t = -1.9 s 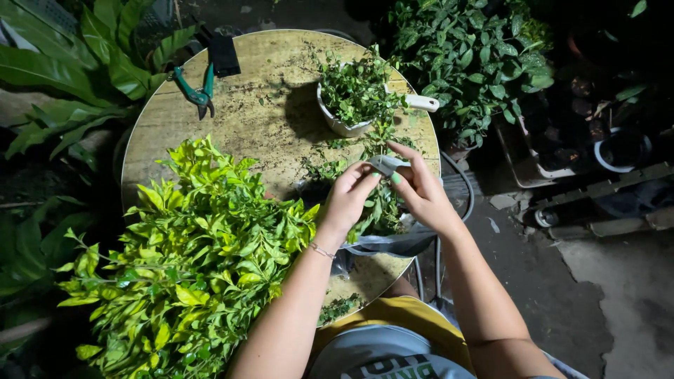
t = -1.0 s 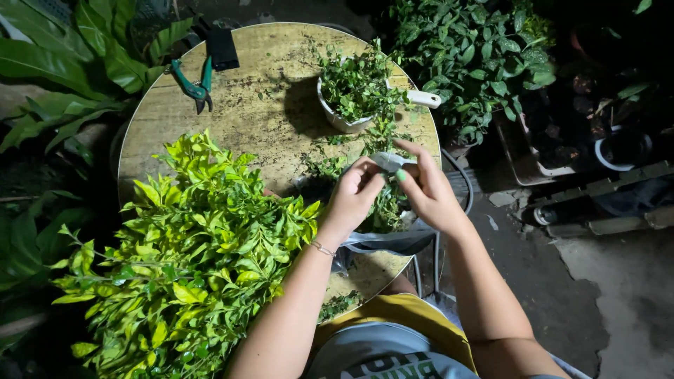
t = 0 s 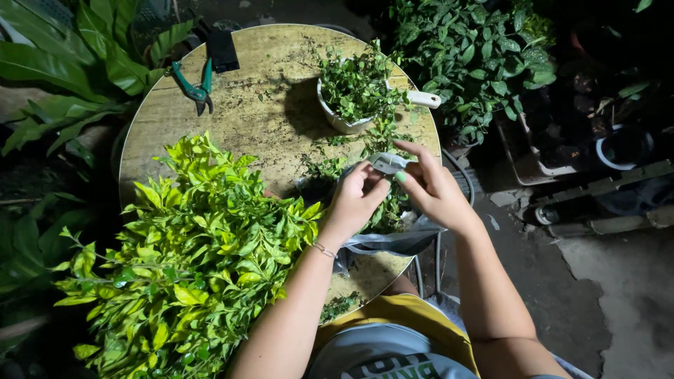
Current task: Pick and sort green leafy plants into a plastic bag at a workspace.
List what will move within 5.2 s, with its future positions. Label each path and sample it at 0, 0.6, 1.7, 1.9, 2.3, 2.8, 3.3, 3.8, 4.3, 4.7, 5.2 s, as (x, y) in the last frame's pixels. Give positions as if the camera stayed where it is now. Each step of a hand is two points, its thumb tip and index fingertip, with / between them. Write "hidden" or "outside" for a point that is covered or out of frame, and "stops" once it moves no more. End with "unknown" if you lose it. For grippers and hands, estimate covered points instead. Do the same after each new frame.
small knife with wooden handle: (393, 165) (406, 161) (406, 155) (396, 169) (391, 166) (396, 170) (400, 167) (397, 168) (395, 173) stops
light green leafy sprig: (379, 208) (373, 219) (379, 221) (381, 224) (380, 221) (383, 225) (382, 226) (381, 227) (382, 229) (383, 229) (379, 222)
left hand: (389, 183)/(387, 178) (389, 185)/(382, 189) (389, 185)/(379, 190) (389, 185)/(385, 183) (385, 184)/(376, 188) (387, 186)/(382, 185) (388, 189)/(379, 191) (390, 192)/(379, 196) (389, 191)/(384, 191) (390, 191)/(382, 195) (389, 190)/(386, 186)
right hand: (398, 178)/(396, 143) (417, 161)/(423, 129) (411, 162)/(413, 135) (400, 182)/(397, 147) (392, 177)/(392, 144) (403, 180)/(399, 150) (409, 173)/(404, 147) (401, 175)/(398, 149) (400, 187)/(394, 153) (403, 181)/(391, 162) (399, 191)/(392, 153)

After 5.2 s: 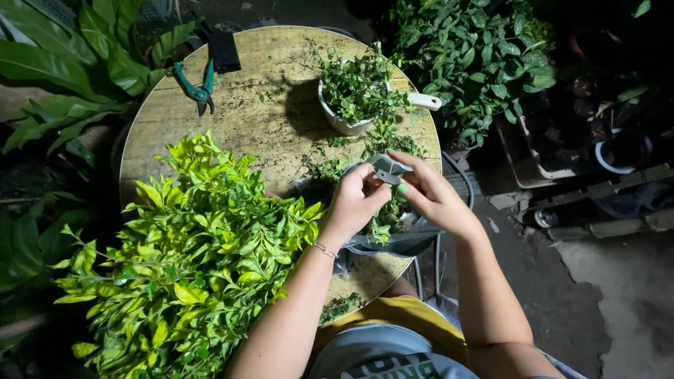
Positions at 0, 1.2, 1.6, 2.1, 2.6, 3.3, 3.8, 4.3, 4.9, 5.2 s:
small knife with wooden handle: (394, 176) (397, 190) (424, 130) (329, 71) (327, 94) hidden hidden (384, 98) (431, 139) (431, 157)
light green leafy sprig: (379, 220) (377, 187) (385, 131) (331, 65) hidden hidden hidden hidden hidden hidden
thin small-leaved green stem: hidden hidden hidden hidden hidden hidden hidden (354, 106) (381, 135) (382, 147)
left hand: (390, 188)/(387, 184) (369, 162)/(363, 167) (371, 162)/(370, 169) (388, 196)/(375, 170) (385, 201)/(372, 185) (388, 206)/(374, 186) (390, 199)/(370, 172) (348, 152)/(333, 141) (375, 158)/(370, 143) (384, 166)/(378, 156)
right hand: (400, 189)/(393, 152) (384, 210)/(388, 196) (404, 142)/(402, 130) (331, 80)/(341, 75) (345, 89)/(351, 92) (334, 142)/(337, 139) (331, 138)/(335, 138) (366, 117)/(366, 112) (401, 148)/(398, 148) (402, 165)/(406, 171)

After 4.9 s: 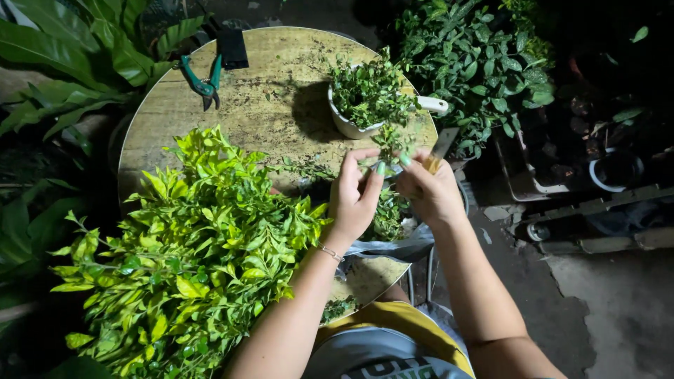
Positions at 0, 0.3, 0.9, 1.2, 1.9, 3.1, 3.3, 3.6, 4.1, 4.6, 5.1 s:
small knife with wooden handle: (438, 154) (436, 172) (433, 182) (464, 171) (412, 207) (396, 191) (404, 188) (407, 192) (403, 189) (400, 191) (411, 188)
thin small-leaved green stem: (389, 147) (388, 159) (398, 197) (398, 217) (383, 202) (374, 215) (373, 216) (373, 217) (368, 222) (366, 224) (363, 227)
left hand: (381, 170)/(377, 154) (390, 179)/(383, 168) (398, 193)/(391, 196) (405, 197)/(399, 200) (378, 180)/(375, 184) (383, 190)/(385, 196) (381, 189)/(378, 200) (383, 188)/(386, 198) stops
right hand: (408, 161)/(404, 161) (406, 178)/(411, 184) (405, 185)/(405, 191) (437, 167)/(441, 183) (394, 211)/(409, 218) (398, 201)/(401, 171) (406, 194)/(406, 171) (411, 197)/(412, 172) (407, 196)/(411, 170) (405, 198)/(407, 174) (415, 193)/(418, 169)

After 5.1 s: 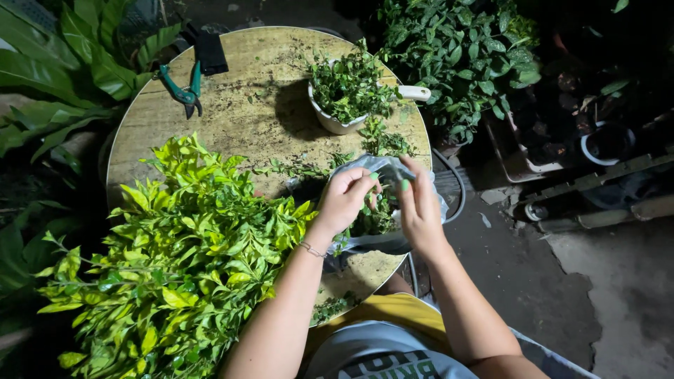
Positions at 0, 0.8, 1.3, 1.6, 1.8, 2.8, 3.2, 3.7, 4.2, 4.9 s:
small knife with wooden handle: (399, 178) (388, 182) (391, 182) (394, 180) (395, 176) (392, 181) (387, 185) (401, 181) (384, 184) (392, 177)
right hand: (403, 183)/(404, 158) (393, 189)/(393, 162) (400, 187)/(401, 158) (400, 187)/(402, 156) (400, 183)/(405, 154) (399, 187)/(399, 155) (392, 195)/(391, 158) (406, 180)/(400, 157) (391, 196)/(389, 156) (398, 186)/(390, 161)

